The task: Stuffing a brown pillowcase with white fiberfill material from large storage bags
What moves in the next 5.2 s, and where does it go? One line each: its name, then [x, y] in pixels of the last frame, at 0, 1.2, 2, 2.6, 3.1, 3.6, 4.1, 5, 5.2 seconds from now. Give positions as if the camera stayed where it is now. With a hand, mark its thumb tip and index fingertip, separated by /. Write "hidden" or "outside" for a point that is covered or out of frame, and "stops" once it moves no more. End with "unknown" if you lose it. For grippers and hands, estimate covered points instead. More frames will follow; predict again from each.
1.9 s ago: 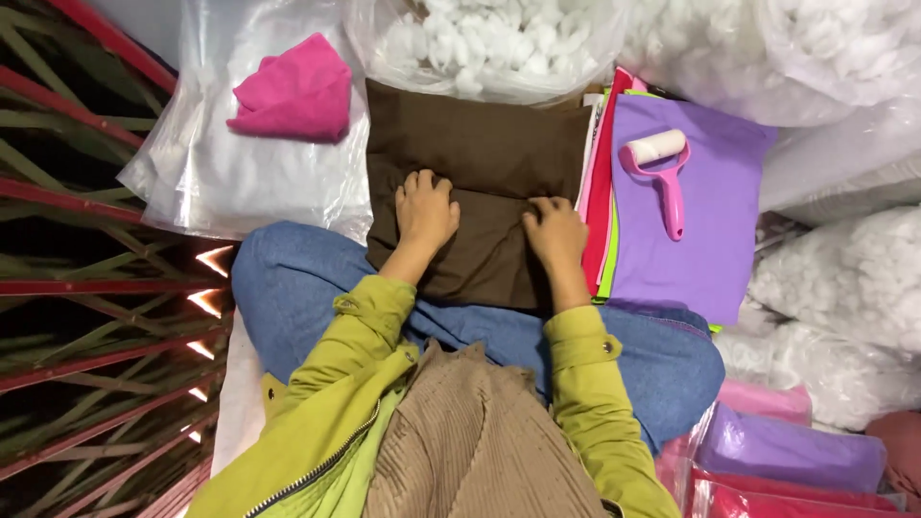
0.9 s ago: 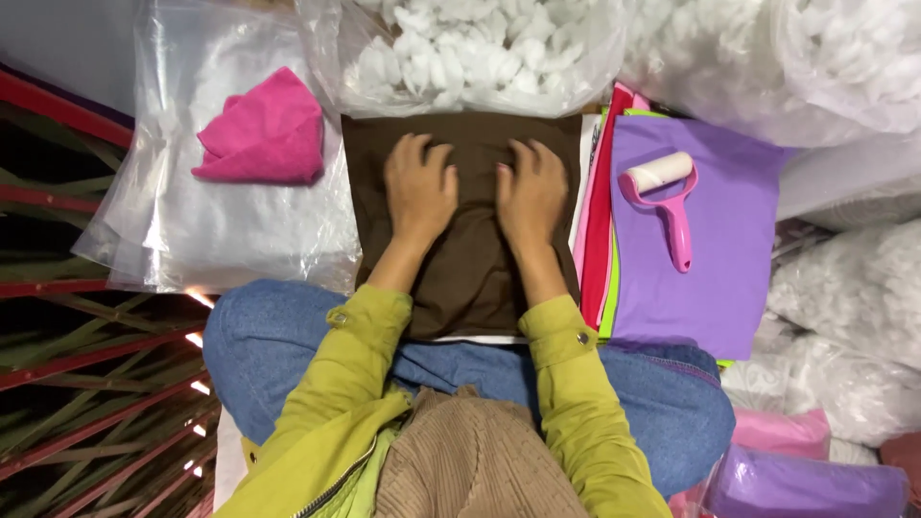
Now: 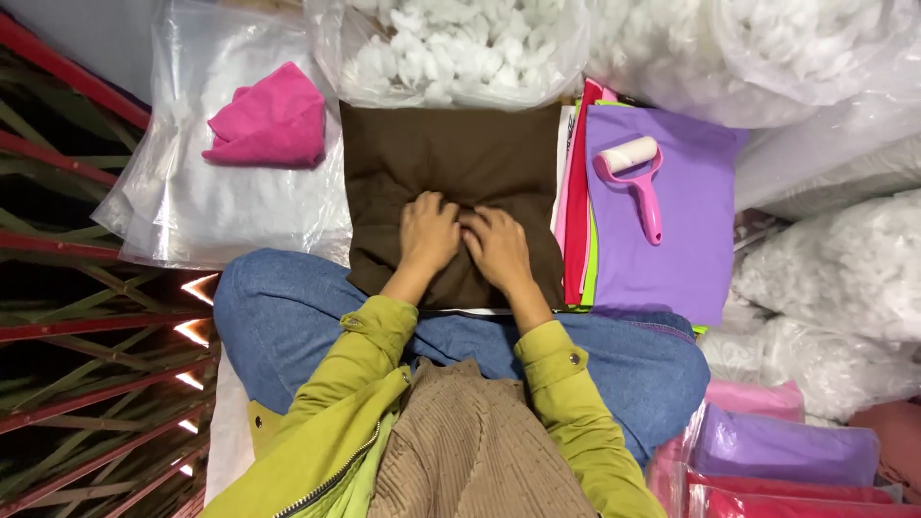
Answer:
brown pillowcase: [452, 201] [452, 203] [450, 190] [459, 195] [462, 189] [501, 176] [520, 161] [494, 124] [508, 145]
left hand: [457, 225]/[453, 209] [454, 152]/[450, 133] [455, 230]/[438, 226] [420, 239]/[425, 223] [430, 163]/[446, 143] [386, 155]/[416, 131] [414, 145]/[430, 118] [374, 120]/[375, 74] [378, 135]/[375, 79]
right hand: [465, 234]/[464, 219] [460, 153]/[460, 122] [500, 247]/[504, 221] [543, 197]/[541, 197] [572, 220]/[559, 159] [654, 198]/[642, 175] [658, 164]/[650, 150] [654, 150]/[651, 140] [694, 174]/[680, 165]

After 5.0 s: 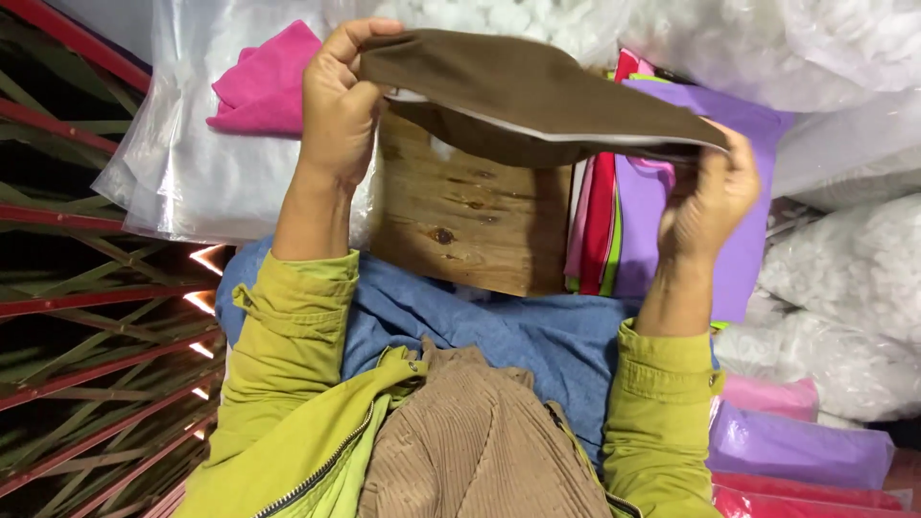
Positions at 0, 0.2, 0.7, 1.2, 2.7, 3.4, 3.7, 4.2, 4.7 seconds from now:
brown pillowcase: [530, 98] [548, 129] [525, 99] [525, 133] [511, 144] [508, 135] [499, 164] [532, 177] [527, 171]
left hand: [390, 86]/[393, 29] [394, 108]/[395, 39] [388, 72]/[401, 37] [424, 79]/[440, 94] [450, 172]/[454, 138] [422, 121]/[414, 119] [426, 193]/[445, 174] [436, 118]/[443, 109] [441, 103]/[469, 65]
right hand: [711, 140]/[708, 127] [762, 178]/[745, 164] [695, 134]/[684, 110] [677, 150]/[649, 139] [628, 179]/[640, 140] [616, 184]/[624, 190] [613, 196]/[602, 185] [679, 156]/[677, 135] [702, 116]/[725, 85]

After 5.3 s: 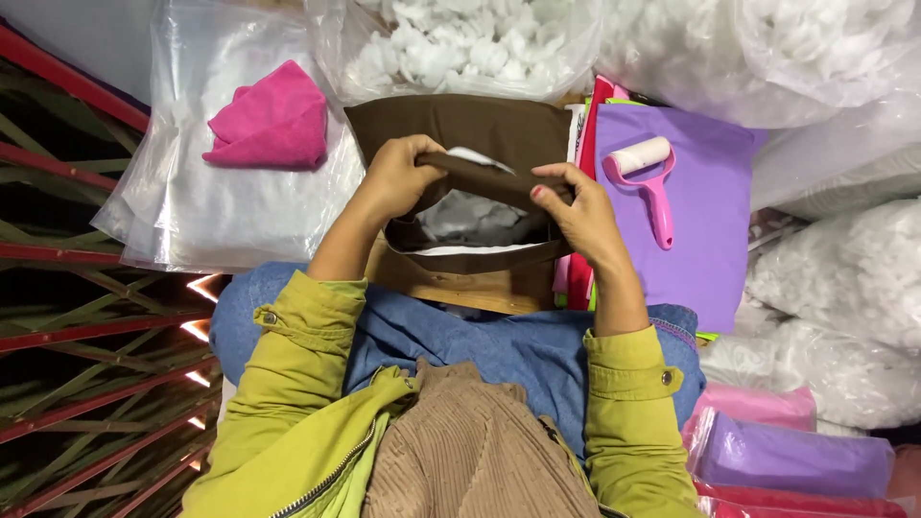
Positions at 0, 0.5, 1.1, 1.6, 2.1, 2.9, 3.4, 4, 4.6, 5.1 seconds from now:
brown pillowcase: [463, 178] [462, 181] [475, 206] [475, 206] [475, 206] [472, 189] [465, 181] [465, 176] [465, 182] [483, 170]
handful of white fiberfill: hidden hidden [463, 53] [469, 15] [548, 142] [505, 226] [498, 196] [498, 221] [492, 235] [497, 187]
left hand: [439, 176]/[445, 164] [425, 168]/[416, 161] [444, 79]/[428, 33] [438, 12]/[430, 14] [525, 145]/[526, 126] [474, 238]/[481, 218] [482, 210]/[486, 194] [488, 228]/[486, 219] [411, 241]/[413, 239] [383, 168]/[399, 176]
right hand: [535, 195]/[535, 172] [547, 194]/[555, 179] [487, 80]/[496, 39] [496, 30]/[501, 7] [575, 141]/[586, 123] [517, 258]/[498, 219] [523, 207]/[506, 188] [508, 201]/[504, 178] [572, 235]/[572, 197] [611, 181]/[604, 168]

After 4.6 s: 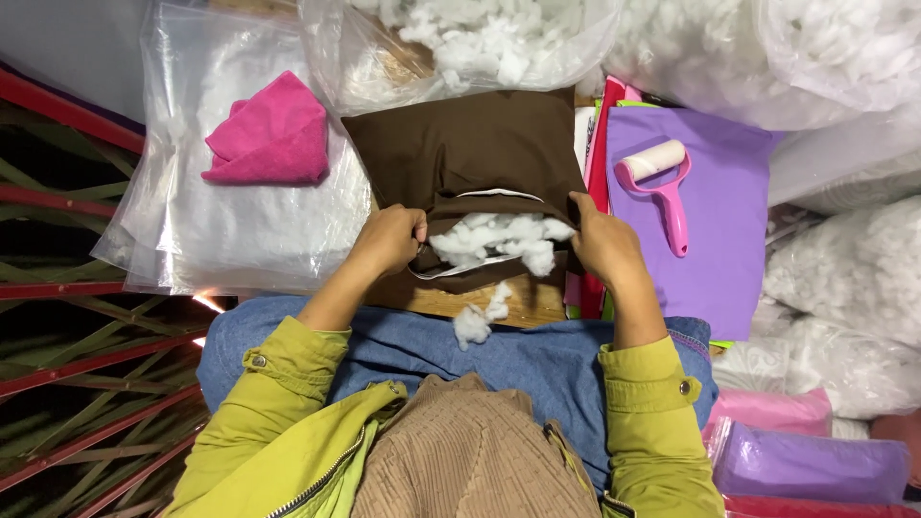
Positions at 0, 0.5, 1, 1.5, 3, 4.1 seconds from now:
brown pillowcase: [469, 184] [486, 172] [481, 179] [473, 187] [462, 186] [473, 195]
handful of white fiberfill: [497, 239] [500, 192] [492, 193] [488, 214] [498, 216] [484, 222]
left hand: [415, 246]/[416, 243] [385, 175]/[401, 183] [388, 148]/[407, 144] [405, 186]/[418, 163] [463, 221]/[457, 228] [444, 163]/[448, 150]
right hand: [577, 238]/[577, 199] [616, 185]/[609, 172] [595, 194]/[584, 167] [576, 209]/[566, 179] [505, 271]/[500, 261] [564, 187]/[563, 184]

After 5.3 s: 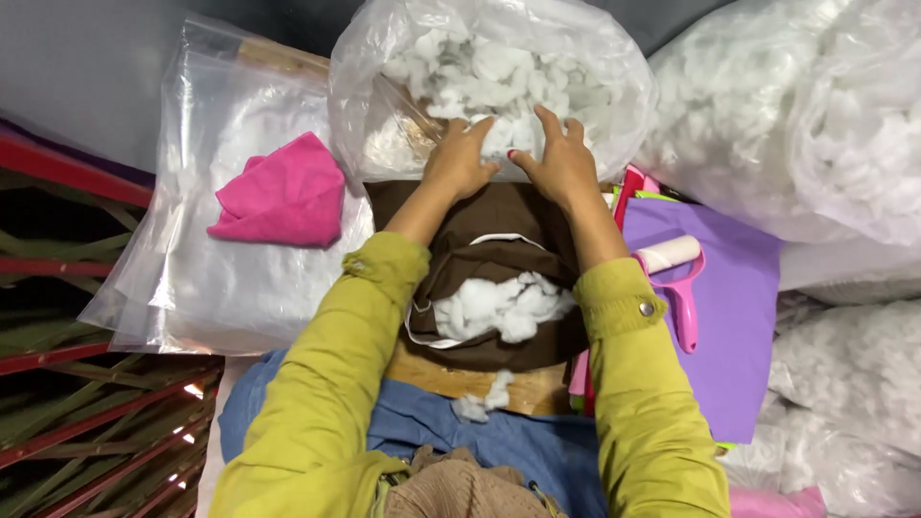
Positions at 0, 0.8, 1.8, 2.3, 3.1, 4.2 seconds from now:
handful of white fiberfill: [507, 135] [534, 300] [495, 286] [497, 286] [507, 283] [501, 295]
left hand: [495, 168]/[490, 120] [500, 309]/[506, 292] [459, 291]/[475, 259] [485, 304]/[489, 262] [409, 250]/[410, 234] [520, 310]/[533, 279]
right hand: [514, 157]/[539, 110] [572, 303]/[569, 296] [521, 286]/[518, 251] [503, 293]/[503, 255] [605, 282]/[591, 260] [520, 305]/[529, 269]

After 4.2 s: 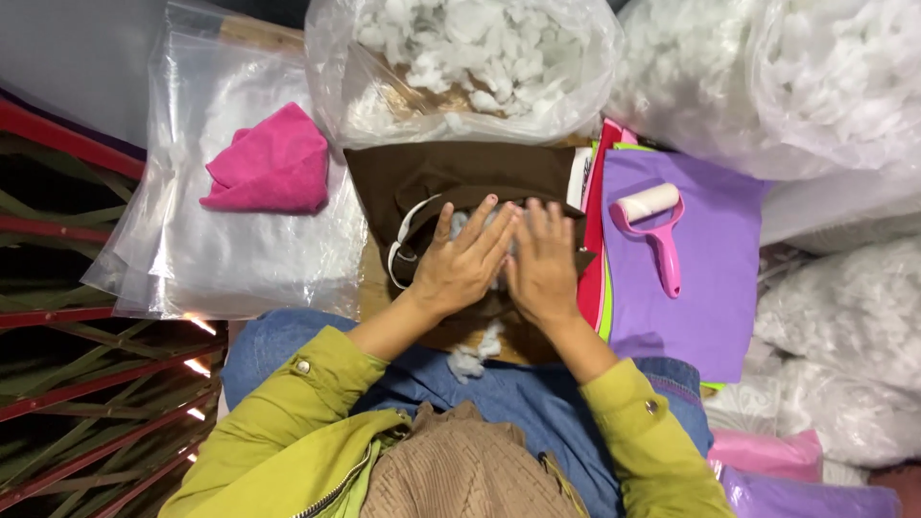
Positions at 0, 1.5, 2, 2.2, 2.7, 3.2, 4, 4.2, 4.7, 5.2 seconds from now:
brown pillowcase: [468, 223] [468, 223] [469, 227] [481, 227] [519, 206] [511, 216] [483, 244] [483, 244] [473, 247] [482, 246]
handful of white fiberfill: [486, 239] [516, 249] [494, 255] [504, 234] [490, 168] [479, 207] [464, 259] [464, 259] [488, 272] [501, 254]
left hand: [504, 250]/[515, 217] [488, 253]/[483, 205] [417, 268]/[391, 260] [419, 235]/[422, 231] [417, 170]/[401, 104] [389, 171]/[401, 140] [444, 233]/[443, 203] [431, 227]/[444, 207] [496, 285]/[509, 259] [471, 270]/[474, 232]
right hand: [508, 252]/[514, 213] [574, 242]/[582, 209] [573, 260]/[584, 257] [591, 233]/[594, 224] [666, 188]/[679, 191] [646, 200]/[650, 206] [535, 301]/[523, 266] [539, 287]/[535, 270] [521, 289]/[520, 265] [547, 243]/[541, 211]

